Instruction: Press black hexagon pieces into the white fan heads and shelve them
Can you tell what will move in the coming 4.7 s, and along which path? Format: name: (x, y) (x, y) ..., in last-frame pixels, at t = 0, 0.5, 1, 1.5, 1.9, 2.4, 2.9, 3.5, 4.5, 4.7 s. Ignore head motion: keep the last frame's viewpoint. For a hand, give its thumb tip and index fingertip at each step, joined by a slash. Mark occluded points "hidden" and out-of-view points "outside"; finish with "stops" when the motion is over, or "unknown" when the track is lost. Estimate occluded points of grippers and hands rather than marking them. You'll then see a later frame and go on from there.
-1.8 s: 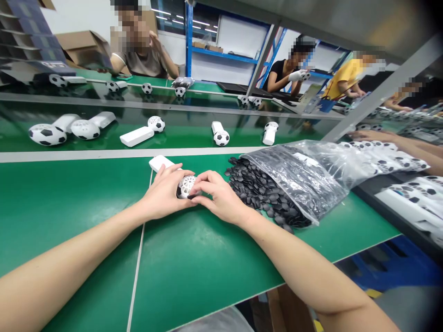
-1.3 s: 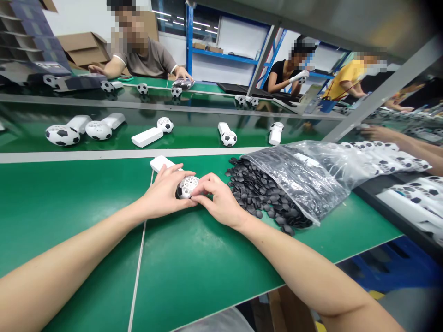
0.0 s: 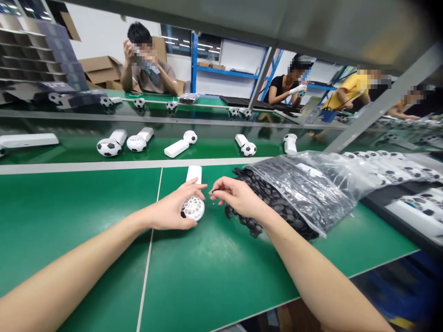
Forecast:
white soccer-ball handheld fan: (194, 194) (193, 193) (195, 192) (193, 192) (198, 195) (193, 191) (196, 196) (195, 196) (186, 119) (194, 137)
left hand: (192, 223)/(205, 204) (200, 224)/(207, 201) (198, 219)/(205, 205) (200, 218)/(205, 204) (202, 222)/(205, 207) (187, 214)/(192, 193) (182, 215)/(198, 197) (194, 211)/(197, 193) (165, 141)/(160, 134) (191, 137)/(190, 128)
right hand: (214, 194)/(211, 194) (200, 218)/(204, 216) (198, 214)/(206, 212) (198, 214)/(205, 213) (228, 178)/(227, 178) (232, 178)/(226, 175) (198, 208)/(194, 211) (193, 207)/(198, 192) (250, 187)/(241, 188) (250, 190)/(241, 189)

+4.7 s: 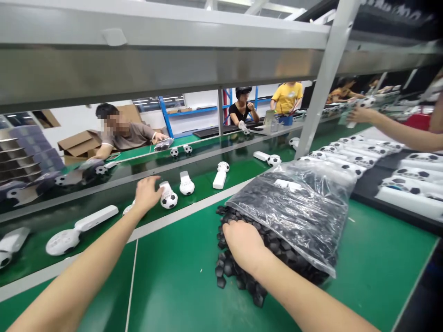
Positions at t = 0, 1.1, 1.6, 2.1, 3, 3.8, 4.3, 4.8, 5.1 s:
white soccer-ball handheld fan: (186, 183) outside (168, 269) (167, 278) (170, 282) (163, 281) (162, 272) (160, 272) (158, 272)
left hand: (165, 191)/(162, 181) outside/(165, 330) (172, 284)/(170, 247) (187, 292)/(180, 248) (182, 295)/(182, 253) (163, 288)/(181, 254) (157, 279)/(179, 249) (176, 295)/(180, 250) (186, 288)/(179, 253)
right hand: (236, 236)/(228, 235) (219, 242)/(217, 235) (201, 254)/(202, 254) (180, 288)/(182, 288) (178, 292)/(178, 258) (213, 245)/(213, 243) (197, 255)/(191, 255) (186, 277)/(185, 280) (181, 285)/(186, 283)

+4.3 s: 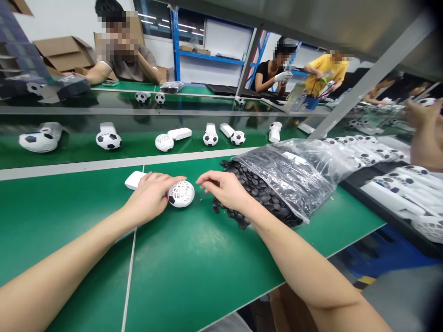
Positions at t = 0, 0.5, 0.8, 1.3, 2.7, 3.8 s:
white soccer-ball handheld fan: (169, 190) (167, 190) (166, 189) (176, 192) (188, 189) (187, 189)
left hand: (164, 194)/(185, 179) (179, 208)/(185, 180) (189, 205)/(184, 182) (190, 215)/(193, 189) (187, 219)/(190, 189) (182, 217)/(190, 188)
right hand: (204, 185)/(198, 184) (193, 196)/(191, 198) (186, 201)/(191, 200) (220, 177)/(218, 178) (183, 210)/(187, 209) (180, 213)/(186, 210)

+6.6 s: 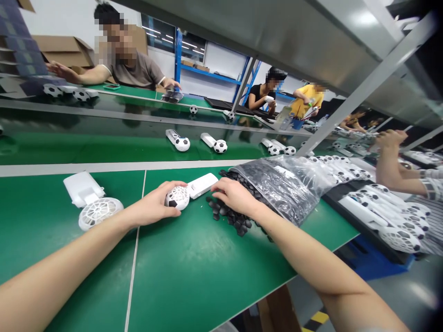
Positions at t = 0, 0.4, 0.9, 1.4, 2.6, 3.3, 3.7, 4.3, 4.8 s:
white soccer-ball handheld fan: (188, 193) (189, 192) (189, 193) (189, 191) (188, 139) (197, 130) stops
white soccer-ball handheld fan: (178, 140) (178, 140) (178, 140) (178, 140) (178, 140) (248, 134) (220, 173) (201, 187) (205, 180)
left hand: (179, 211)/(186, 186) (179, 211)/(186, 186) (180, 210)/(186, 186) (181, 210)/(186, 186) (179, 156)/(175, 145) (227, 155)/(230, 149) (196, 201)/(201, 183) (183, 209)/(186, 189) (195, 206)/(191, 179)
right hand: (214, 195)/(211, 197) (212, 206)/(210, 206) (220, 204)/(218, 207) (214, 213)/(214, 214) (209, 200)/(209, 197) (202, 205)/(203, 203) (218, 191)/(215, 192) (204, 198)/(201, 196) (208, 197)/(207, 198)

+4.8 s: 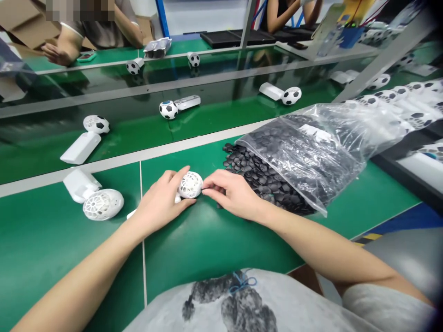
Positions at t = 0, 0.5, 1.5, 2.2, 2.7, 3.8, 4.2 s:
white soccer-ball handheld fan: (183, 190) (174, 190) (190, 187) (189, 174) (185, 174) (195, 171) (192, 173)
left hand: (195, 198)/(187, 166) (195, 198)/(190, 170) (195, 199)/(194, 172) (190, 193)/(202, 168) (205, 194)/(201, 169) (206, 200)/(206, 176) (204, 200)/(206, 176)
right hand: (205, 190)/(203, 191) (194, 196)/(197, 197) (203, 184)/(205, 174) (212, 183)/(209, 185) (204, 190)/(203, 185) (229, 176)/(227, 177) (221, 175)/(217, 176)

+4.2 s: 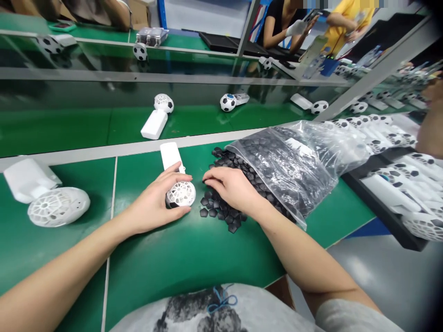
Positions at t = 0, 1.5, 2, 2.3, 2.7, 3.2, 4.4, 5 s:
white soccer-ball handheld fan: (46, 194) (46, 194) (46, 194) (46, 194) (46, 194) (46, 194) (168, 180) (170, 183)
white soccer-ball handheld fan: (176, 179) (183, 180) (185, 180) (186, 179) (187, 180) (170, 136) (184, 130) (184, 130)
left hand: (187, 207)/(191, 181) (174, 207)/(187, 184) (174, 204)/(184, 178) (174, 204)/(183, 178) (182, 199)/(183, 181) (157, 141)/(137, 103) (175, 192)/(168, 165) (176, 192)/(178, 160)
right hand: (207, 180)/(203, 181) (209, 174)/(202, 171) (198, 186)/(190, 186) (191, 193)/(191, 194) (182, 194)/(186, 194) (199, 199)/(200, 194) (200, 191)/(195, 192) (195, 188)/(191, 186)

